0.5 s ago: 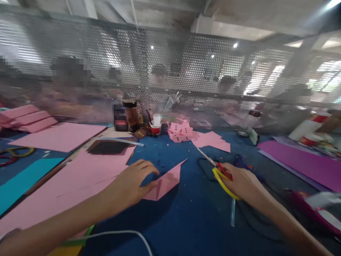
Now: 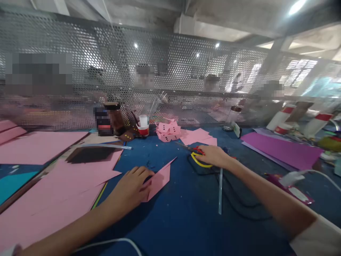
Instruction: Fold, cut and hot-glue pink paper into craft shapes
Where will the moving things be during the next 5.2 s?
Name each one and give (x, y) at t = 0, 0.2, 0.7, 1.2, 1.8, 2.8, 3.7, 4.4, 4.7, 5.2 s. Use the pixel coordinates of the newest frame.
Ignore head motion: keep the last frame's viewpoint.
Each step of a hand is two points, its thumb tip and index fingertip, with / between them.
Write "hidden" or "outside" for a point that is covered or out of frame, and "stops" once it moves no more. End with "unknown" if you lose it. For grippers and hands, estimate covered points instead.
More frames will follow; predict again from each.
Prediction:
folded pink paper with pointed tips: (157, 182) (157, 183) (158, 183) (159, 179) (162, 177) (163, 183) stops
left hand: (147, 183)/(155, 177) (146, 186)/(154, 178) (152, 182)/(155, 173) (158, 179)/(158, 173) (166, 178)/(164, 175) (165, 179)/(165, 175) (166, 178)/(164, 174) (166, 180)/(164, 179) stops
right hand: (196, 155)/(200, 153) (193, 153)/(194, 150) (181, 160)/(179, 157) (170, 171)/(178, 170) (176, 167)/(176, 166) (171, 180)/(171, 178) stops

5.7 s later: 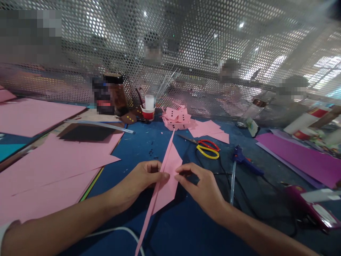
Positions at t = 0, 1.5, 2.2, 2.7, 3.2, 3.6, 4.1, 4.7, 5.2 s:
right hand: (178, 176)/(176, 173) (179, 172)/(178, 174) (178, 172)/(179, 175) (178, 172)/(178, 175) (178, 172)/(178, 175) (178, 172)/(178, 174) (178, 171)/(179, 173) (177, 170)/(181, 172) (173, 174)/(182, 165)

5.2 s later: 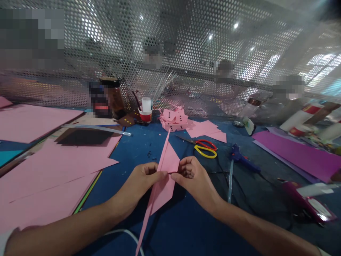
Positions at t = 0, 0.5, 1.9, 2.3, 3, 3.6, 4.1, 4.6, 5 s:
left hand: (169, 171)/(164, 178) (171, 174)/(165, 181) (171, 174)/(168, 179) (172, 176)/(170, 178) (171, 176)/(167, 180) (171, 175)/(169, 175) (172, 177)/(173, 176) (173, 181)/(173, 178) (172, 177)/(170, 179)
right hand: (171, 174)/(179, 165) (171, 176)/(172, 175) (173, 175)/(174, 178) (173, 176)/(174, 178) (172, 176)/(174, 178) (172, 176)/(177, 178) (172, 179)/(174, 179) (172, 181)/(168, 178) (174, 177)/(171, 173)

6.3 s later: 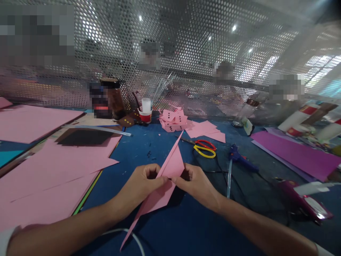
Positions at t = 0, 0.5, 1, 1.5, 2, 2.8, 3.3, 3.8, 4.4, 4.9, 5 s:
folded pink paper with pointed tips: (166, 179) (165, 177) (164, 176) (166, 179) (168, 177) (171, 188) (179, 165) (174, 186) stops
left hand: (170, 176)/(164, 181) (169, 176)/(160, 182) (168, 174)/(159, 180) (172, 179)/(164, 183) (173, 182)/(169, 182) (174, 187)/(176, 182) (154, 169)/(145, 163) (158, 184)/(159, 182) (162, 191)/(168, 186) (161, 190)/(167, 186) (160, 191)/(166, 188)
right hand: (172, 178)/(170, 174) (173, 175)/(174, 175) (174, 174)/(177, 179) (186, 158)/(184, 160) (185, 162)/(191, 160) (182, 174)/(179, 176) (187, 162)/(185, 165) (181, 187)/(179, 182) (181, 186)/(180, 185) stops

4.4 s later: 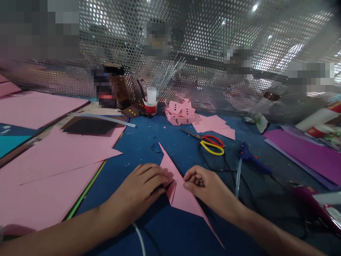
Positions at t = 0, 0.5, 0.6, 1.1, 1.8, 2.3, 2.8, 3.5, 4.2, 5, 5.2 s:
left hand: (165, 186)/(172, 182) (164, 185)/(171, 182) (164, 186)/(169, 183) (163, 185)/(165, 187) (165, 185)/(168, 188) (164, 182)/(166, 187) (164, 180)/(164, 185) (164, 180)/(163, 185) (164, 182)/(168, 184) (163, 192)/(170, 188) (164, 195)/(169, 189)
right hand: (185, 183)/(184, 182) (185, 183)/(185, 181) (185, 185)/(184, 183) (183, 181)/(180, 182) (176, 182)/(175, 183) (175, 183)/(174, 183) (173, 185)/(175, 183) (174, 184)/(175, 183) (177, 182)/(177, 182) stops

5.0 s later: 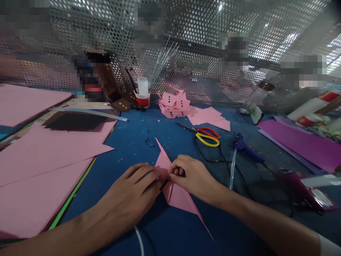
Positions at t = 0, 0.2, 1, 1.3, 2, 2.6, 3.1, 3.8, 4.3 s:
folded pink paper with pointed tips: (171, 183) (171, 183) (170, 184) (170, 184) (172, 181) (173, 179) (188, 139) (171, 171) (162, 141)
left hand: (157, 186)/(165, 182) (159, 189)/(164, 183) (160, 188)/(162, 184) (158, 188)/(161, 185) (155, 186)/(159, 188) (148, 175)/(155, 174) (146, 156)/(149, 157) (162, 156)/(160, 163) (151, 143)/(153, 151)
right hand: (172, 175)/(170, 175) (172, 175)/(171, 176) (175, 175)/(171, 175) (175, 175)/(171, 174) (179, 167)/(176, 168) (179, 176)/(180, 175) (198, 145)/(197, 144) (182, 156)/(175, 152) (186, 149)/(185, 151)

